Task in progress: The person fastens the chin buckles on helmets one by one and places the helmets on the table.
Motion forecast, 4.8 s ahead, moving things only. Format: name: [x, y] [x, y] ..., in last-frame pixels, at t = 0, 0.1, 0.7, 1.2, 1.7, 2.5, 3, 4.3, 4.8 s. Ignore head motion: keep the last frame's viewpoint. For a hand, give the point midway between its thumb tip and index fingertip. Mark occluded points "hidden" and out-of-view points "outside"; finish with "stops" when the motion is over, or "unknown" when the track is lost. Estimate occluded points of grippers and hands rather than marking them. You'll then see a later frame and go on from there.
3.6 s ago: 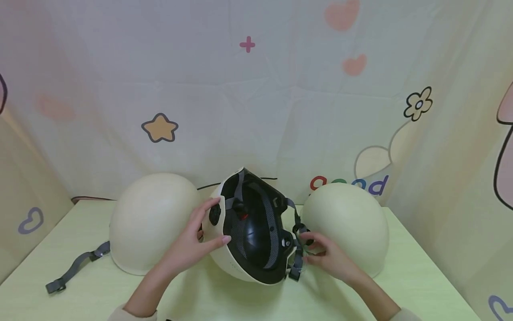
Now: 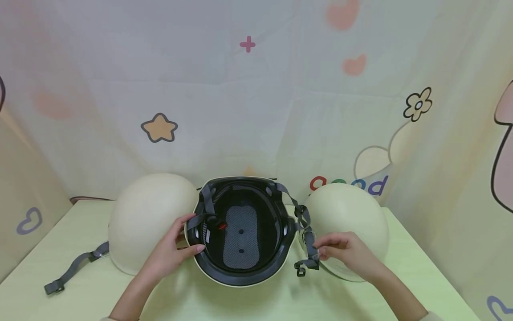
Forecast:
right hand: [315, 242] [316, 241] [308, 224] [300, 222] [292, 225] [284, 222] [286, 233] [275, 248] [271, 235]

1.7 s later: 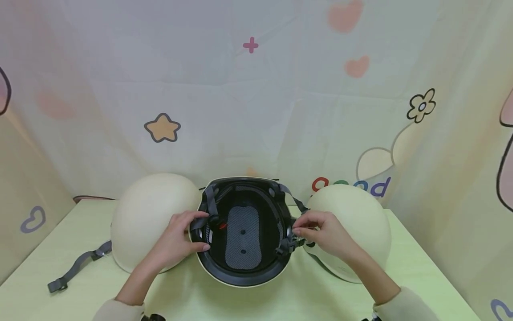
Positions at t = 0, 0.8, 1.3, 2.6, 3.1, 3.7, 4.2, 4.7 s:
right hand: [294, 226] [286, 223] [288, 233] [278, 249] [273, 236] [273, 239] stops

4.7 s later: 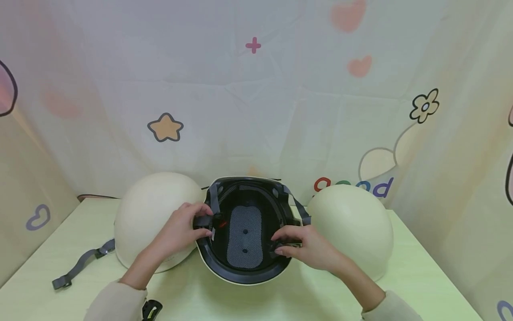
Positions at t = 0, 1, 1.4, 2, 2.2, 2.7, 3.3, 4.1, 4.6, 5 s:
left hand: [217, 220] [207, 209] [207, 206] [210, 209] [212, 214] [212, 213] [210, 209] [209, 215] [211, 210] [209, 209]

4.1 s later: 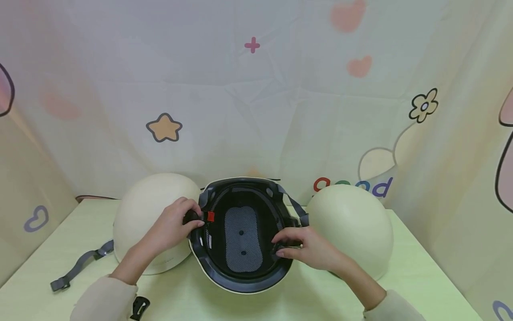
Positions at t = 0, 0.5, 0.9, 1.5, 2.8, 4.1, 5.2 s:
left hand: [208, 216] [210, 211] [208, 209] [210, 207] [220, 205] [231, 222] [237, 225]
right hand: [277, 244] [279, 242] [283, 244] [283, 235] [277, 222] [273, 219] [262, 217]

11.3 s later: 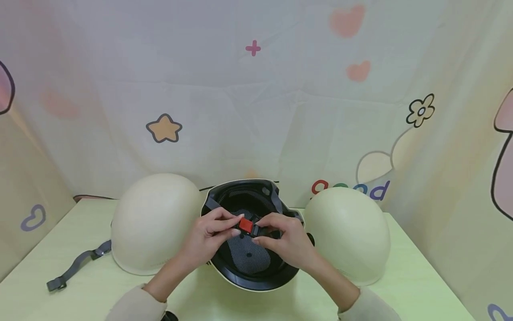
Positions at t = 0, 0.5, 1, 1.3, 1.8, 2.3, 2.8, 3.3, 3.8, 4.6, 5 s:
cream helmet with chin strap: [249, 235] [246, 231] [247, 230] [247, 230] [247, 230] [247, 230] [247, 230] [247, 228] [250, 226] [258, 223] [260, 222]
left hand: [245, 222] [243, 223] [223, 229] [214, 235] [206, 237] [206, 239] [206, 238] [207, 238] [208, 235] [221, 228] [222, 228]
right hand: [257, 230] [259, 229] [272, 233] [272, 235] [251, 258] [237, 268] [241, 267] [251, 265] [258, 239] [286, 214] [287, 213]

